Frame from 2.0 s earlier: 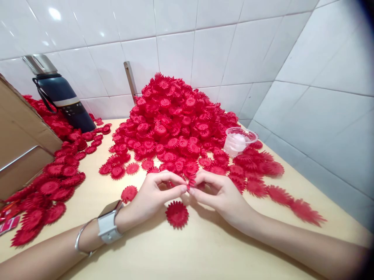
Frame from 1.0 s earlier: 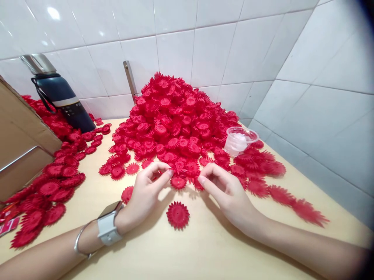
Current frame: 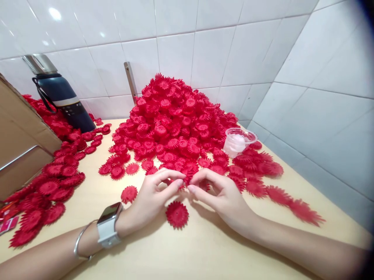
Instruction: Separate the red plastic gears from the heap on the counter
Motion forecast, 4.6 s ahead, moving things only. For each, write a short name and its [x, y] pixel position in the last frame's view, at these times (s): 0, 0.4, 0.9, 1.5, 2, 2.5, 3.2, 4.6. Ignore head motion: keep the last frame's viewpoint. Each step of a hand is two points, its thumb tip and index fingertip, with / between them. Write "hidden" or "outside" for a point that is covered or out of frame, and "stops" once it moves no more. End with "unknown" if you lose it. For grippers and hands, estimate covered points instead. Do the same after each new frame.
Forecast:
left hand: [183, 183]/[188, 182] [181, 181]/[186, 176] [186, 186]/[188, 189] [180, 185]/[186, 185] [185, 190]/[185, 177] [189, 194]/[191, 195] [182, 185]/[185, 194] [185, 186]/[187, 193]
right hand: [189, 187]/[192, 189] [199, 177]/[198, 172] [193, 180]/[198, 193] [191, 187]/[189, 198] [190, 187]/[207, 204] [189, 190]/[203, 207] [193, 185]/[196, 199] [190, 187]/[189, 189]

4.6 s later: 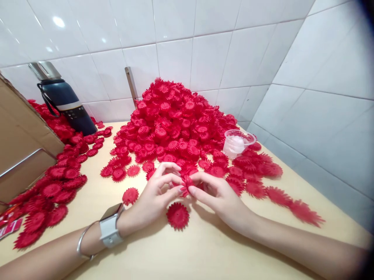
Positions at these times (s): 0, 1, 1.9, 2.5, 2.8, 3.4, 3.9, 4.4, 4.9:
dark red gear stack: [178, 215] [178, 215] [178, 215] [194, 188] [193, 188] [190, 188] stops
left hand: [185, 187]/[187, 195] [186, 190]/[182, 202] [161, 166]/[159, 164] [188, 193]/[192, 180] [192, 197]/[194, 181] [190, 193]/[193, 180] [190, 196]/[193, 180] [185, 191]/[191, 180] [185, 191]/[187, 198]
right hand: [190, 189]/[190, 190] [188, 196]/[188, 197] [199, 179]/[205, 180] [195, 180]/[195, 185] [193, 182]/[194, 186] [189, 188]/[193, 195] [189, 188]/[189, 197] [191, 188]/[194, 196] [191, 185]/[193, 194]

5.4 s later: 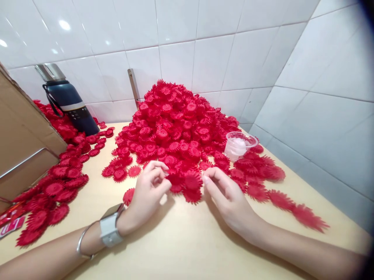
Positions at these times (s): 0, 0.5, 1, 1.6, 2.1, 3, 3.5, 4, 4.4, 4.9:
dark red gear stack: [177, 182] [180, 178] [191, 189] [191, 188] [191, 190] [186, 186] [177, 179] [186, 186] [190, 192] [191, 188]
left hand: [166, 180]/[164, 189] [171, 180]/[172, 189] [181, 191]/[183, 201] [184, 193]/[185, 203] [186, 198]/[185, 208] [175, 189]/[175, 198] [166, 179]/[168, 187] [177, 186]/[180, 193] [183, 190]/[188, 199] [188, 196]/[189, 203]
right hand: [203, 177]/[204, 186] [194, 210]/[205, 222] [193, 195]/[202, 200] [192, 189]/[194, 200] [191, 189]/[192, 196] [198, 185]/[202, 192] [210, 167]/[209, 174] [195, 199]/[191, 202] [192, 191]/[193, 194] [195, 193]/[194, 201]

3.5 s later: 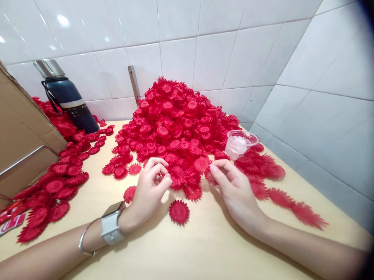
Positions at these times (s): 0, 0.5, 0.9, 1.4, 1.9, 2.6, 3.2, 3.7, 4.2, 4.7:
dark red gear stack: [178, 177] [187, 183] [190, 190] [192, 186] [192, 187] [187, 181] [190, 185] stops
left hand: [167, 177]/[168, 185] [178, 183]/[181, 191] [184, 188]/[188, 197] [189, 194]/[189, 201] [184, 192]/[185, 203] [181, 183]/[179, 197] [184, 183]/[185, 198] [186, 188]/[188, 200] [187, 191]/[187, 202] [186, 192]/[188, 202]
right hand: [211, 165]/[210, 172] [196, 197]/[192, 200] [193, 189]/[194, 192] [196, 191]/[195, 199] [199, 186]/[200, 192] [212, 166]/[213, 161] [197, 189]/[192, 186] [195, 186]/[192, 192] [197, 182]/[196, 187] [198, 184]/[200, 183]

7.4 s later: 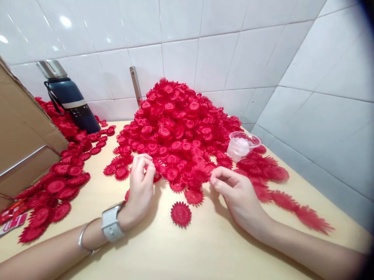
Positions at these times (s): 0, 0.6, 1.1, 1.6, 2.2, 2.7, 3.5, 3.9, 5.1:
dark red gear stack: [202, 173] [200, 180] [195, 186] [194, 192] [192, 192] [192, 192] [192, 190] [192, 190] hidden
left hand: [156, 167]/[158, 178] [185, 190]/[184, 204] [180, 186]/[179, 199] [184, 203]/[175, 217] [194, 198]/[192, 196] [192, 198]/[194, 200] [188, 191]/[192, 200] [186, 192]/[190, 202] [180, 178]/[189, 175]
right hand: [208, 184]/[212, 188] [201, 185]/[207, 193] [198, 183]/[200, 195] [197, 186]/[214, 202] [195, 193]/[211, 209] [194, 195]/[212, 212] [195, 196]/[208, 211] [196, 197]/[213, 213] [198, 181]/[199, 177]

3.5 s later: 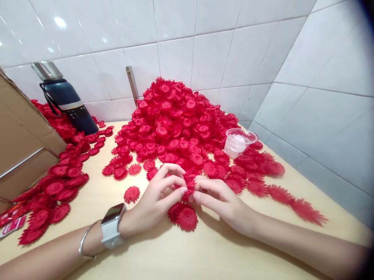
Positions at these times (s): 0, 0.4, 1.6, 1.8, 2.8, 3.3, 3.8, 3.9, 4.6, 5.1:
red plastic gear: hidden hidden hidden hidden hidden hidden hidden hidden [216, 172] [193, 186]
left hand: [185, 188]/[189, 197] [183, 189]/[187, 198] [178, 176]/[186, 173] [185, 185]/[188, 183] [182, 184]/[187, 188] [180, 184]/[185, 189] [182, 186]/[186, 190] [186, 193]/[189, 194] [176, 177]/[177, 185] [186, 190]/[190, 198]
right hand: [192, 193]/[204, 207] [193, 194]/[210, 209] [195, 178]/[196, 174] [195, 179]/[192, 179] [194, 180]/[198, 184] [187, 195]/[194, 196] [191, 187]/[192, 196] [192, 190]/[192, 200] [219, 160]/[220, 169] [194, 186]/[196, 182]

